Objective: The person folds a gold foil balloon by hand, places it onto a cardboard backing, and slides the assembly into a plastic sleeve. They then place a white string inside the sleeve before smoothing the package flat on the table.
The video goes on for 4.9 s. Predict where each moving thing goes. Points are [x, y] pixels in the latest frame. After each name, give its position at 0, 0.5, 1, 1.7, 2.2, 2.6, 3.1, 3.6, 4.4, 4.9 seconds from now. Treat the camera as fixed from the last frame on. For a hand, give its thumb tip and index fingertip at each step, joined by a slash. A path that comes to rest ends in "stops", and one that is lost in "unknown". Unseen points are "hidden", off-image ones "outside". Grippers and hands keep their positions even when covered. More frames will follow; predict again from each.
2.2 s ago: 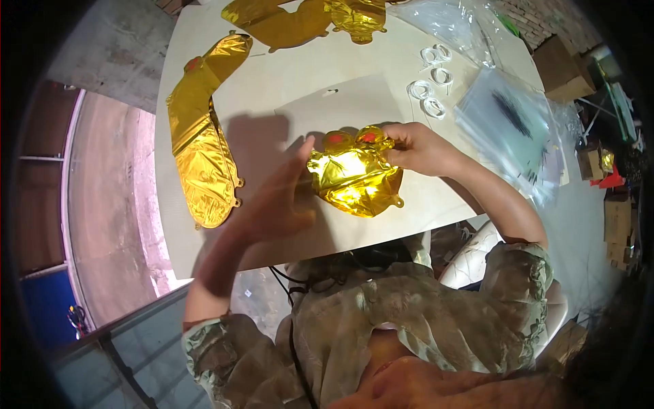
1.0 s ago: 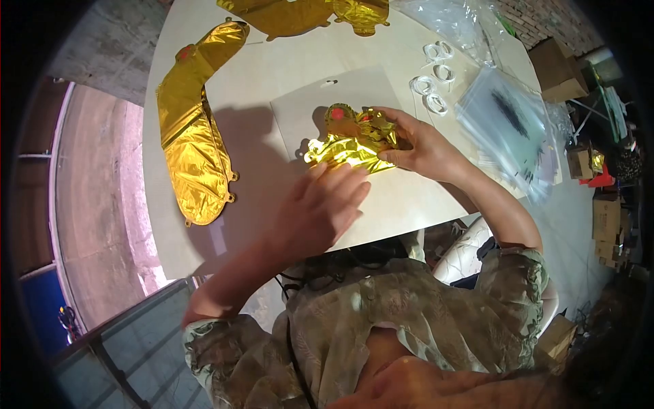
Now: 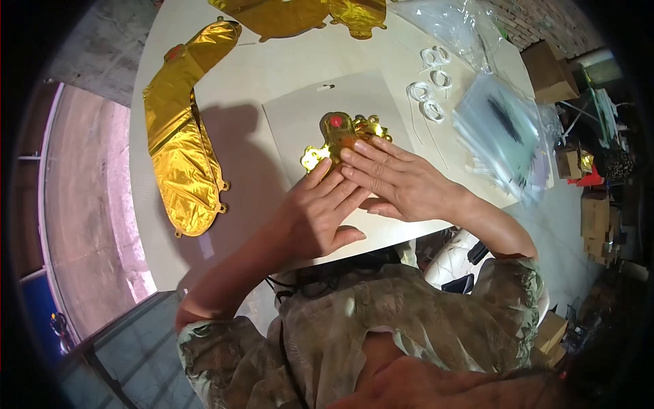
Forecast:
grey cardboard backing with hang hole: [335, 129] [335, 129] [335, 129] [330, 119] [257, 68] stops
left hand: [357, 237]/[364, 185] [353, 218]/[350, 163] [354, 220]/[349, 164] [293, 92]/[274, 96] [280, 117]/[267, 91] [359, 237]/[352, 179] [358, 237]/[352, 179] [358, 234]/[353, 178] [359, 232]/[349, 176] [360, 243]/[370, 191]
right hand: [371, 207]/[346, 168] [370, 208]/[352, 149] [368, 206]/[352, 149] unknown

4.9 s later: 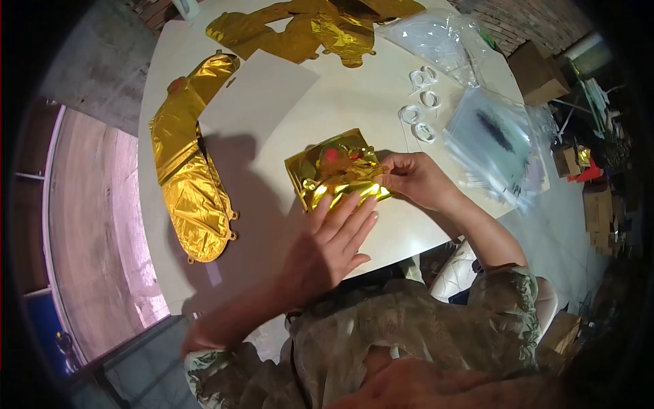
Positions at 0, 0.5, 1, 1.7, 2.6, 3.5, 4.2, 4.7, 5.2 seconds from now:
small gold foil crown balloon with red dots: [340, 176] [337, 170] [339, 170] [329, 172] [333, 184] [332, 173] [338, 172] [353, 168] hidden
square folded gold foil balloon: [333, 167] [333, 167] [333, 167] [333, 167] [333, 167] [331, 169] [336, 166] [346, 167] [357, 167]
left hand: [363, 263]/[368, 215] [369, 248]/[371, 194] [370, 246]/[369, 193] [369, 246]/[366, 195] [296, 190]/[292, 164] [338, 232]/[341, 207] [343, 223]/[342, 217] [338, 193]/[336, 194] [322, 165]/[334, 165]
right hand: [376, 179]/[375, 180] [375, 174]/[379, 170] [370, 168]/[378, 165] [364, 209]/[342, 161] [363, 205]/[337, 176] [363, 211]/[339, 179] [369, 212]/[369, 206] [384, 207]/[375, 166] [390, 157]/[366, 145]

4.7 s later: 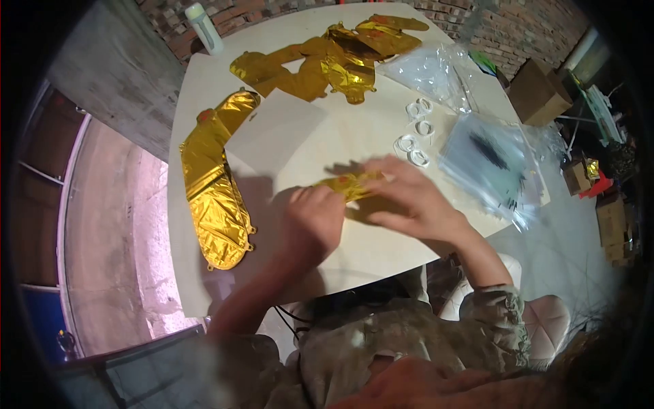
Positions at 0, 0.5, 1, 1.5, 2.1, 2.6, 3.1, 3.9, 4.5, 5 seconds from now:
square folded gold foil balloon: [347, 188] [357, 190] [359, 193] [364, 208] [369, 189] [358, 190] [353, 201] [352, 213] [276, 162] [217, 180]
grey cardboard backing with hang hole: [276, 131] [276, 131] [276, 131] [276, 131] [276, 131] [276, 131] [276, 131] [276, 131] [291, 112] [322, 183]
left hand: [339, 208]/[337, 209] [327, 187]/[338, 187] [331, 178]/[340, 189] [344, 192]/[347, 202] [334, 189]/[340, 189] [322, 177]/[332, 180] [356, 181]/[351, 182] [344, 193]/[345, 198] [242, 151]/[249, 164] [187, 176]/[199, 168]
right hand: [374, 217]/[365, 182] [380, 177]/[363, 168] [377, 167]/[363, 170] [375, 174]/[365, 148] [393, 154]/[384, 157] [381, 167]/[371, 167] [372, 173]/[363, 175] [356, 175]/[354, 177] [305, 161]/[297, 145] [362, 231]/[345, 199]

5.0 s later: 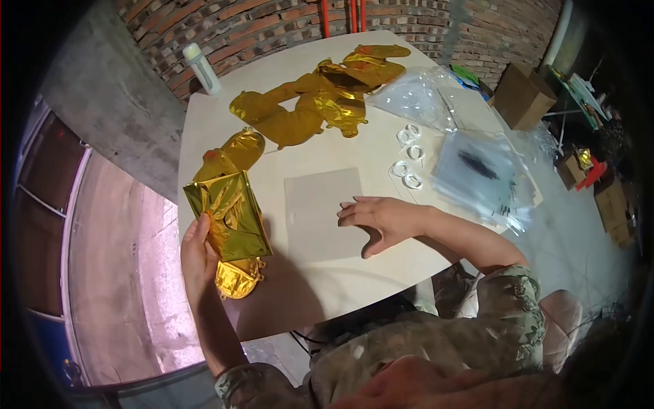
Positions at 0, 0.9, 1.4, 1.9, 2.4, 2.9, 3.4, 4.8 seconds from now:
square folded gold foil balloon: [229, 216] [313, 243] [313, 246] [314, 247] [318, 247] [318, 247] [317, 248] [296, 236]
grey cardboard backing with hang hole: [326, 214] [349, 236] stops
coil of white string: [412, 181] [411, 195] [416, 203] [416, 201] [424, 210] [425, 233] [424, 233] [358, 237]
left hand: [202, 213]/[213, 205] [289, 240]/[295, 239] [287, 242]/[297, 239] [290, 242]/[299, 240] [291, 242]/[303, 237] [290, 242]/[298, 242] [291, 241]/[299, 240] [266, 232]/[274, 238]
right hand: [367, 254]/[348, 226] [423, 202]/[422, 191] [443, 211]/[440, 201] [424, 199]/[422, 191] [442, 215]/[440, 207] [444, 233]/[434, 216] [428, 228]/[431, 211] [385, 232]/[382, 220]

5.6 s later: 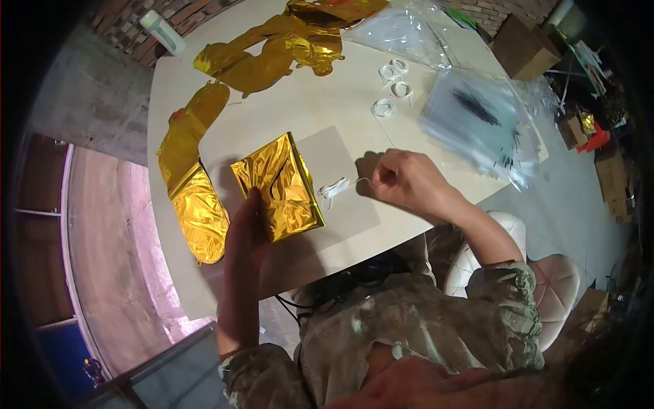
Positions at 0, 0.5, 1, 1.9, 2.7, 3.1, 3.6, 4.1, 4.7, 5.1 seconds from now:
square folded gold foil balloon: [279, 187] [273, 196] [271, 195] [326, 186] [320, 188] [321, 194] [323, 195] [319, 194] stops
left hand: [248, 192]/[262, 186] [243, 203]/[255, 204] [241, 194]/[252, 204] [295, 179]/[302, 186] [298, 187]/[304, 195] [305, 198]/[300, 197] [286, 177]/[284, 185] [275, 166]/[269, 173] [329, 242]/[334, 202] [328, 242]/[334, 202]
right hand: [378, 183]/[383, 180] [337, 209]/[337, 203] [343, 199]/[340, 191] [378, 156]/[369, 149] [349, 222]/[321, 162] [355, 221]/[319, 163] unknown

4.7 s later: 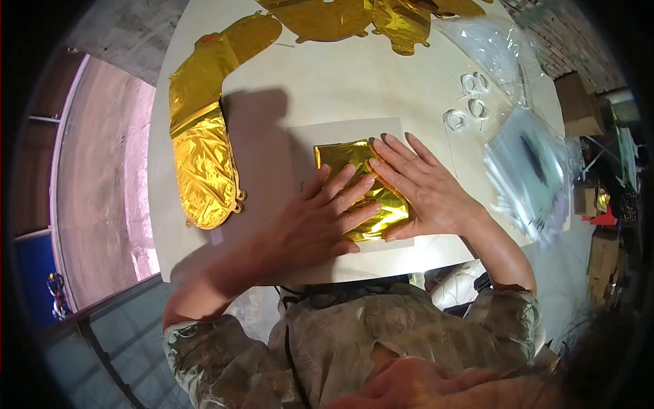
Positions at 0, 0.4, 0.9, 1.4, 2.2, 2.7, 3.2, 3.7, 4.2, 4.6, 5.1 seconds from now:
square folded gold foil balloon: [360, 189] [359, 190] [366, 190] [366, 189] [404, 139] [360, 155] [365, 206] [371, 209] [371, 209] [371, 215] [373, 218]
grey cardboard backing with hang hole: [352, 186] [352, 186] [352, 186] [357, 178] [396, 121] [355, 133] [364, 194] [372, 201] [371, 205] [375, 208] [380, 212]
left hand: [354, 248]/[377, 208] [352, 247]/[376, 208] [352, 246]/[375, 209] [353, 247]/[376, 207] [397, 218]/[406, 205] [326, 169]/[338, 159] [339, 212]/[351, 206] [344, 218]/[352, 202] [321, 257]/[325, 233] [368, 170]/[375, 147] [379, 168]/[371, 168]
right hand: [389, 234]/[374, 158] [391, 229]/[377, 153] [417, 171]/[411, 169] [390, 164]/[387, 170] [453, 184]/[430, 165] [427, 276]/[420, 273] [424, 215]/[429, 195] [427, 220]/[421, 214] [418, 214]/[417, 217] stops

